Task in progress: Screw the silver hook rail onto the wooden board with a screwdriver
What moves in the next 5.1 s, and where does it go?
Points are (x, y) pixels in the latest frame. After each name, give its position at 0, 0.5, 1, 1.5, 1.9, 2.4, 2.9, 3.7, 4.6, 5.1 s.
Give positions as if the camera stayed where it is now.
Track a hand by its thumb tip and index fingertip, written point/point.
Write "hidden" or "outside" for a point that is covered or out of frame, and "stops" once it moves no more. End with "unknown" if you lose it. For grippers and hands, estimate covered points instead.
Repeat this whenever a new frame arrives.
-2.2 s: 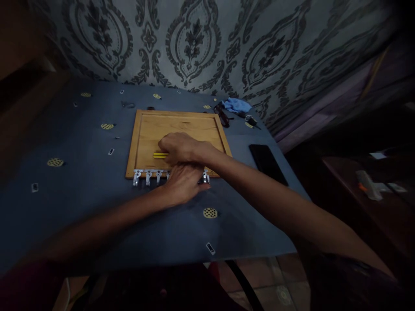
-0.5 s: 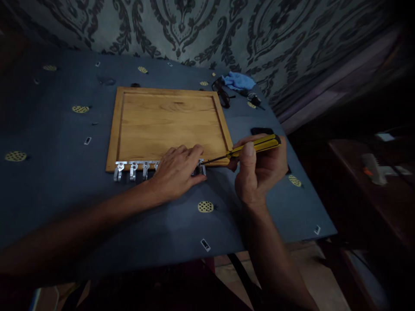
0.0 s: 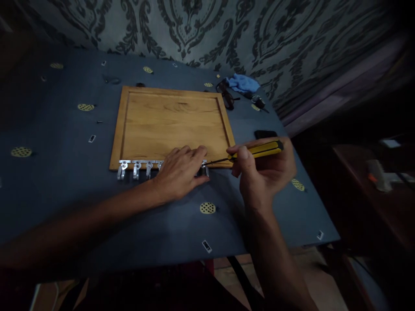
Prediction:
yellow and black screwdriver: (249, 152) (243, 150) (241, 146) (227, 133) (230, 134) (234, 134) stops
right hand: (238, 143)/(248, 149) (234, 147)/(232, 147) (235, 146)/(231, 141) (214, 139)/(215, 126) (215, 138)/(222, 136) (224, 137)/(226, 134) (227, 139)/(223, 132) (226, 140)/(229, 138) (224, 139)/(223, 129) (221, 140)/(227, 139)

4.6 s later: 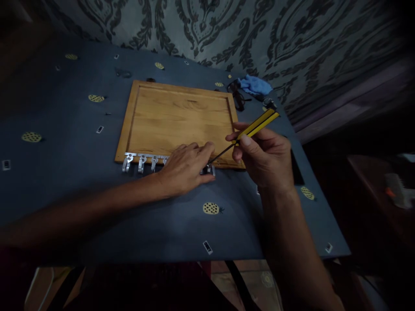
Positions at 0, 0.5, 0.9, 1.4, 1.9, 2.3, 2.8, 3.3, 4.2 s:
yellow and black screwdriver: (247, 133) (248, 134) (256, 133) (248, 135) (250, 136) (246, 133) (248, 134) (264, 135) (248, 136)
right hand: (235, 137)/(234, 127) (232, 137)/(238, 138) (243, 131)/(245, 137) (235, 136)/(237, 139) (240, 137)/(238, 142) (243, 136)/(234, 128) (245, 133)/(236, 126) (264, 125)/(262, 133) (248, 134)/(234, 130)

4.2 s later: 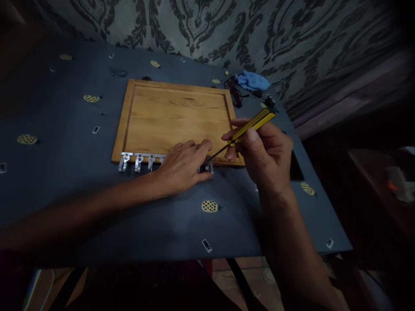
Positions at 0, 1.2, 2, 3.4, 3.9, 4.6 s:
yellow and black screwdriver: (244, 131) (252, 135) (247, 135) (251, 136) (245, 136) (245, 137)
right hand: (243, 130)/(230, 126) (248, 127)/(247, 136) (241, 137)/(239, 131) (242, 130)/(242, 138) (241, 136)/(235, 129) (240, 139)/(236, 127)

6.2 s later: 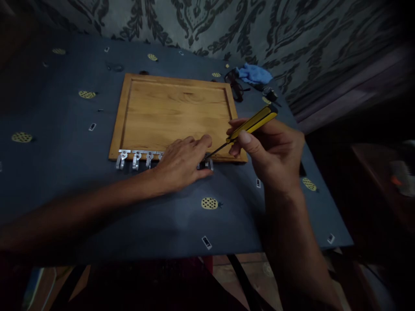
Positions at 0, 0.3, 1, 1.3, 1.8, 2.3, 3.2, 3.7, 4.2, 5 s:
yellow and black screwdriver: (244, 129) (245, 131) (247, 129) (260, 130) (252, 131) (247, 131) (244, 134) (251, 134) (252, 132) (245, 132)
right hand: (234, 133)/(231, 126) (224, 136)/(236, 136) (228, 123)/(240, 134) (245, 120)/(254, 135) (235, 125)/(244, 139) (233, 128)/(231, 125) (239, 131)/(233, 128) (241, 129)/(241, 135) (243, 126)/(242, 137) (228, 134)/(232, 133)

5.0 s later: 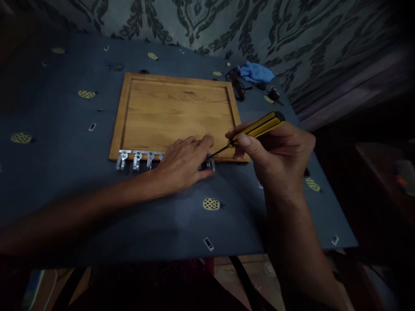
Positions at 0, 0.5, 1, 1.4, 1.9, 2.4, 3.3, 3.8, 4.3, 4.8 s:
right hand: (231, 134)/(234, 133) (234, 133)/(239, 137) (239, 129)/(242, 137) (229, 134)/(236, 139) (236, 139)/(234, 130) (222, 136)/(231, 137) (232, 130)/(234, 137) (224, 134)/(231, 139) (236, 132)/(232, 129) (232, 128)/(236, 138)

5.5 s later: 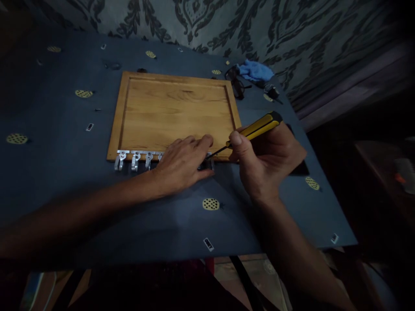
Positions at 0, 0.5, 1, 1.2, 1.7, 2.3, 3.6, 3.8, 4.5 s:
yellow and black screwdriver: (246, 133) (253, 134) (248, 135) (248, 131) (244, 133) (245, 133) (245, 117) (242, 114) (254, 110)
left hand: (210, 170)/(209, 149) (210, 171)/(208, 148) (210, 171)/(207, 148) (209, 170)/(208, 147) (209, 170)/(209, 146) (209, 169)/(209, 147) (266, 115)/(272, 123) (269, 114)/(268, 122) (274, 111)/(272, 120)
right hand: (225, 134)/(233, 142) (239, 139)/(231, 131) (232, 137)/(226, 137) (233, 132)/(229, 136) (214, 139)/(223, 139) (216, 137)/(224, 139) (204, 173)/(209, 156) (201, 180)/(201, 152) (204, 174)/(204, 155)

